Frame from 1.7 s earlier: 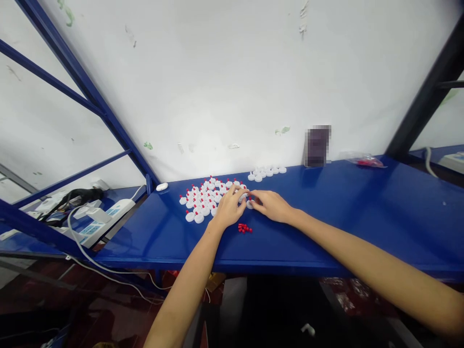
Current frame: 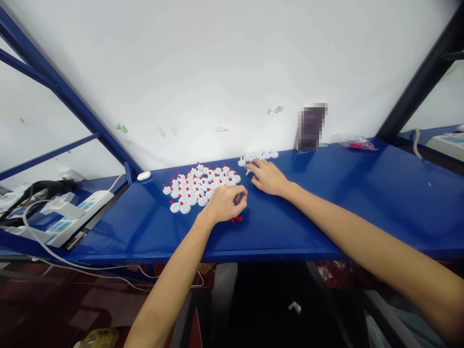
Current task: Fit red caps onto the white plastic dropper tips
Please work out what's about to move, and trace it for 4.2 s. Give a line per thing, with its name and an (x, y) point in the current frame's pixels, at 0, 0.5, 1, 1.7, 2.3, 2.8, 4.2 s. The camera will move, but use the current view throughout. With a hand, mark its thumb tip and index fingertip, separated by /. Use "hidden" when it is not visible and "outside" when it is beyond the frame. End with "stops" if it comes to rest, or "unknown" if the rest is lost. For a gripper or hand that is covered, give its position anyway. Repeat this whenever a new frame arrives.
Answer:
white plastic dropper tip: hidden hidden hidden hidden (249, 178) (244, 177) (237, 181)
left hand: (244, 198)/(246, 200) (245, 205)/(241, 209) (243, 222)/(248, 218) (246, 220)/(242, 213) (249, 199)/(245, 198) (237, 180)/(235, 179) (239, 187)/(241, 176)
right hand: (254, 178)/(245, 168) (253, 179)/(245, 174) (253, 178)/(244, 176) (250, 186)/(237, 184) (249, 181)/(239, 179) (245, 178)/(243, 175) (237, 186)/(238, 178)

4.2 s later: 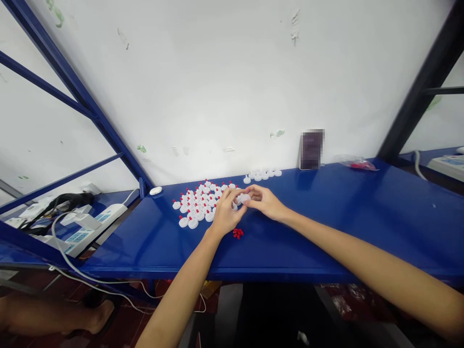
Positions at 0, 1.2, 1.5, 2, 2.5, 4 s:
white plastic dropper tip: (244, 198) hidden hidden (259, 200) (258, 199) (241, 207)
small red cap: (237, 197) hidden hidden (253, 202) hidden hidden
left hand: (246, 204)/(247, 193) (248, 205)/(254, 199) (251, 208)/(259, 202) (252, 213)/(256, 195) (251, 210)/(256, 197) (254, 204)/(257, 204)
right hand: (244, 203)/(245, 196) (247, 207)/(249, 214) (247, 211)/(253, 217) (250, 210)/(259, 211) (248, 209)/(260, 210) (256, 187)/(254, 186)

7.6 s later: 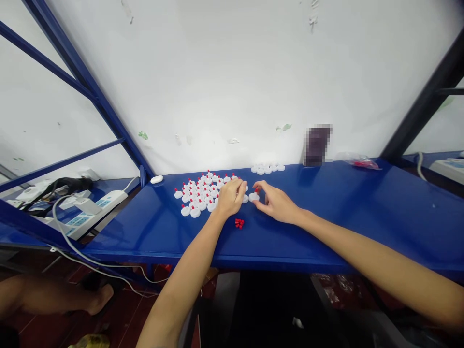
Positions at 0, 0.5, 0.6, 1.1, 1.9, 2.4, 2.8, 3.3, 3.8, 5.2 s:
left hand: (246, 183)/(245, 193) (249, 195)/(252, 180) (249, 194)/(252, 183) (253, 195)/(254, 183) (254, 196)/(262, 185) (257, 197)/(261, 184) (256, 197)/(261, 189) (253, 193)/(255, 187) (251, 192)/(255, 188) (242, 188)/(244, 192)
right hand: (255, 203)/(252, 190) (254, 196)/(252, 181) (253, 199)/(252, 180) (260, 193)/(252, 184) (258, 194)/(255, 190) (259, 194)/(258, 196) (258, 195)/(259, 198) (256, 195)/(255, 193) (258, 186)/(259, 191) (256, 170)/(262, 159)

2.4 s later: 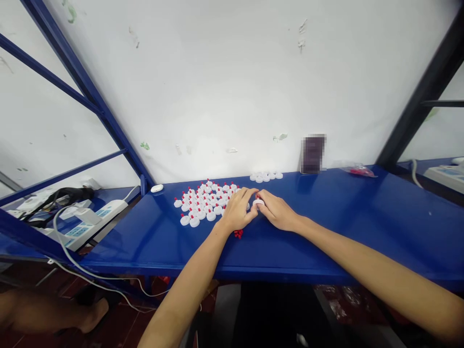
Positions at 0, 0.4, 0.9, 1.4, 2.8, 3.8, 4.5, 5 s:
white plastic dropper tip: (258, 203) (257, 202) (256, 200) (254, 199) (247, 201) stops
bunch of uncapped white dropper tips: (266, 176) (266, 176) (266, 176) (266, 176) (264, 173) (259, 177) (259, 177) (260, 184)
left hand: (255, 205)/(259, 192) (254, 205)/(258, 197) (251, 201)/(253, 195) (249, 200)/(253, 196) (240, 196)/(243, 200) (241, 197)/(243, 201) stops
right hand: (257, 202)/(256, 204) (255, 203)/(257, 206) (254, 203)/(253, 201) (255, 195)/(257, 199) (254, 177)/(260, 167) (246, 175)/(252, 167) (247, 178)/(250, 169) (251, 183)/(252, 176)

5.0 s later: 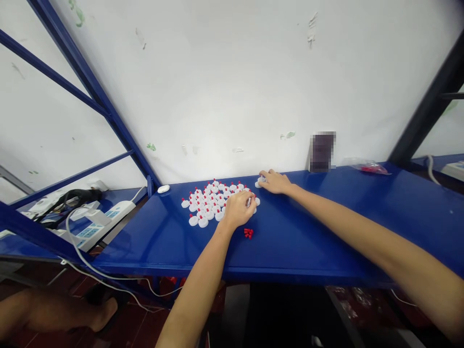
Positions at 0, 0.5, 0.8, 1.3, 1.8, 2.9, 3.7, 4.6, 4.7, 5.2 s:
white plastic dropper tip: hidden hidden hidden hidden (264, 217) (276, 195) (269, 203) (267, 201) (264, 202) (264, 198)
small red cap: hidden hidden hidden hidden (251, 233) (258, 186) (260, 194) (266, 193) (265, 194) (264, 190)
bunch of uncapped white dropper tips: (268, 184) (271, 192) (272, 193) (284, 189) stops
left hand: (252, 199)/(254, 204) (252, 198)/(254, 204) (251, 199)/(253, 204) (252, 198)/(255, 203) (254, 228)/(254, 230) (260, 188)/(259, 190) (261, 193)/(261, 196) (264, 206)/(266, 190) (263, 205)/(265, 192) (260, 202)/(264, 189)
right hand: (259, 183)/(260, 176) (265, 195)/(260, 181) (257, 186)/(257, 183) (262, 181)/(260, 182) (265, 215)/(264, 212) (273, 200)/(277, 197) (269, 210)/(270, 203) (266, 203)/(274, 206) (266, 204)/(272, 208) (267, 203)/(263, 193)

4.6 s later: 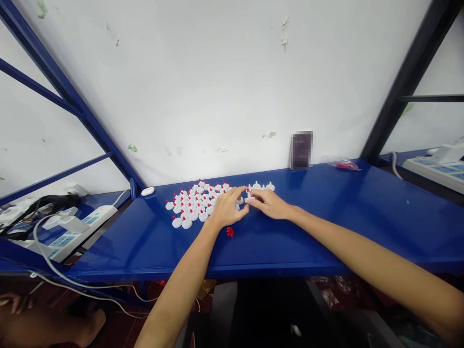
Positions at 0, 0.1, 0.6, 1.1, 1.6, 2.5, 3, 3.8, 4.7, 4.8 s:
white plastic dropper tip: (249, 199) (246, 200) (246, 197) (248, 198) (248, 200) (253, 200) (254, 199) (245, 195) (244, 210) (241, 214)
small red cap: (247, 191) (246, 193) (246, 189) (248, 190) (249, 194) hidden hidden (248, 188) (246, 205) (241, 208)
left hand: (246, 205)/(248, 189) (245, 204)/(247, 191) (242, 201)/(246, 188) (244, 202)/(248, 192) (244, 203)/(249, 196) (250, 202)/(254, 199) (251, 202)/(255, 197) (240, 196)/(246, 190) (221, 186)/(226, 183) (219, 186)/(225, 184)
right hand: (247, 201)/(256, 205) (247, 203)/(254, 206) (249, 202)/(245, 192) (251, 202)/(247, 192) (250, 203)/(249, 197) (249, 203)/(258, 204) (250, 201)/(259, 202) (249, 189)/(255, 198) (248, 207)/(251, 212) (245, 213)/(247, 216)

